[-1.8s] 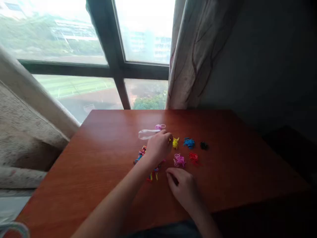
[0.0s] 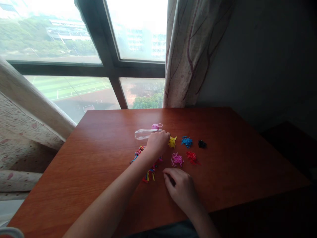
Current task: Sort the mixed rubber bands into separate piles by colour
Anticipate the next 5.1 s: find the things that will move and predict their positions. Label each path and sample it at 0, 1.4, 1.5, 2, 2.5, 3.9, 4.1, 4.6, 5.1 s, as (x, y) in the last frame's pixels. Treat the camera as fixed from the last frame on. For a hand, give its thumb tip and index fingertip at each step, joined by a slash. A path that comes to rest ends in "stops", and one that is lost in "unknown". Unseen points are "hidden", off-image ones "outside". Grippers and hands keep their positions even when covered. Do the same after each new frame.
black rubber band: hidden hidden hidden hidden (157, 168) (206, 145) hidden hidden hidden
left hand: (164, 138)/(166, 139) (140, 170)/(142, 171) (135, 174)/(138, 175) (135, 180)/(138, 178) (135, 179)/(138, 178) (134, 179)/(138, 178) (135, 179)/(138, 178) (137, 182)/(135, 184) (134, 180)/(135, 182)
right hand: (168, 175)/(162, 175) (167, 175)/(162, 176) (167, 176)/(162, 177) (162, 172)/(159, 170) (161, 171)/(158, 172) (209, 145)/(208, 145) (197, 153)/(197, 153) (169, 176)/(165, 177) (170, 176)/(165, 177)

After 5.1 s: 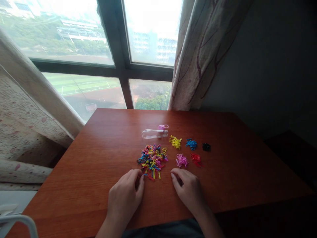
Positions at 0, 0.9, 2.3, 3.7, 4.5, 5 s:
blue rubber band: (144, 177) (143, 176) (166, 177) hidden hidden hidden
left hand: (141, 177)/(141, 178) (141, 178)/(142, 178) (162, 180)/(164, 180) (148, 179)/(151, 178) (148, 179)/(150, 180) (148, 178)/(152, 178)
right hand: (175, 175)/(171, 175) (175, 175)/(170, 175) (173, 179)/(169, 177) (182, 178)/(177, 176) stops

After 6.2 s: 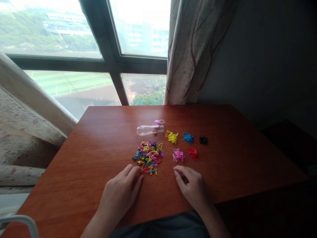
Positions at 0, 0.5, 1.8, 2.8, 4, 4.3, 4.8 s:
blue rubber band: (153, 171) (153, 171) (153, 171) (153, 171) (152, 171) (165, 161) (191, 135)
left hand: (140, 176)/(140, 175) (146, 172)/(147, 173) (161, 158)/(164, 159) (142, 178)/(144, 179) stops
right hand: (178, 172)/(174, 171) (178, 173)/(174, 171) (176, 173)/(171, 173) (161, 175)/(158, 178) (157, 172)/(154, 171) (169, 163)/(168, 164) (194, 134)/(194, 136)

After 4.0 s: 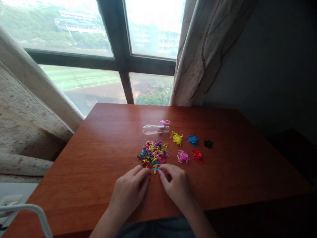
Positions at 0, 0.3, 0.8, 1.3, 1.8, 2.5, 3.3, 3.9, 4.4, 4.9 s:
blue rubber band: (156, 170) (169, 161) (196, 137) hidden hidden hidden hidden hidden hidden hidden
yellow rubber band: (160, 170) (160, 170) (160, 170) (160, 170) (161, 165) (180, 138) hidden hidden hidden hidden
left hand: (147, 175)/(150, 175) (147, 175)/(150, 175) (147, 176)/(149, 176) (149, 175)/(152, 175) (159, 172)/(161, 175) (179, 135)/(181, 136) (152, 169)/(155, 168) (149, 174)/(152, 173) stops
right hand: (162, 171)/(159, 171) (175, 163)/(173, 164) (199, 137)/(199, 138) (184, 163)/(181, 163) (178, 170)/(173, 171) (178, 171)/(173, 171) (177, 171)/(173, 172) (172, 169)/(168, 167) (167, 165)/(164, 166) (169, 165)/(166, 167)

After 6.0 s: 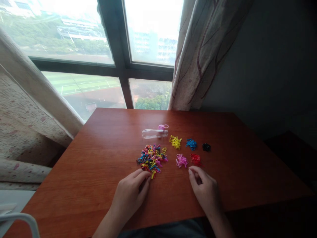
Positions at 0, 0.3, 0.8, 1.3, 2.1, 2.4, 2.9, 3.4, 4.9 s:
yellow rubber band: (153, 176) (153, 176) (153, 175) (163, 159) (159, 165) (160, 167) (178, 138) hidden hidden
red rubber band: hidden hidden hidden hidden (155, 175) (155, 175) (155, 175) (155, 175) (163, 181)
left hand: (149, 179)/(152, 179) (150, 179)/(152, 178) (149, 178)/(150, 179) (159, 162)/(160, 161) (155, 166)/(156, 167) (156, 169)/(157, 170) (175, 140)/(175, 140) (151, 165)/(153, 165) (148, 178)/(151, 178)
right hand: (192, 172)/(188, 171) (174, 178)/(169, 179) (173, 179)/(168, 180) (173, 178)/(169, 180) (173, 178)/(168, 180) (173, 178)/(168, 179) (173, 178)/(168, 179) (173, 178)/(168, 179) (167, 183)/(165, 186)

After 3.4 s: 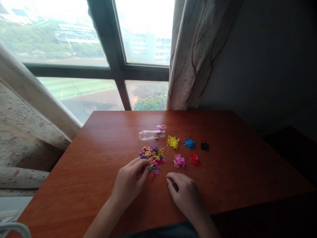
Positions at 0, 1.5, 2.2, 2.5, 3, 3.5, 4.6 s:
red rubber band: (153, 177) (160, 183) (198, 162) hidden hidden hidden hidden
pink rubber band: (156, 172) (156, 172) (156, 172) (156, 172) (156, 172) (156, 172) (165, 166)
left hand: (148, 168)/(150, 167) (146, 181)/(149, 181) (146, 181)/(149, 181) (146, 181)/(149, 180) (146, 181)/(149, 180) (147, 181)/(149, 181) (163, 168)/(163, 170)
right hand: (171, 179)/(166, 181) (166, 184)/(163, 188) (202, 163)/(201, 163) (201, 166)/(201, 165) (166, 180)/(162, 180) (163, 180)/(159, 182) (167, 184)/(163, 189)

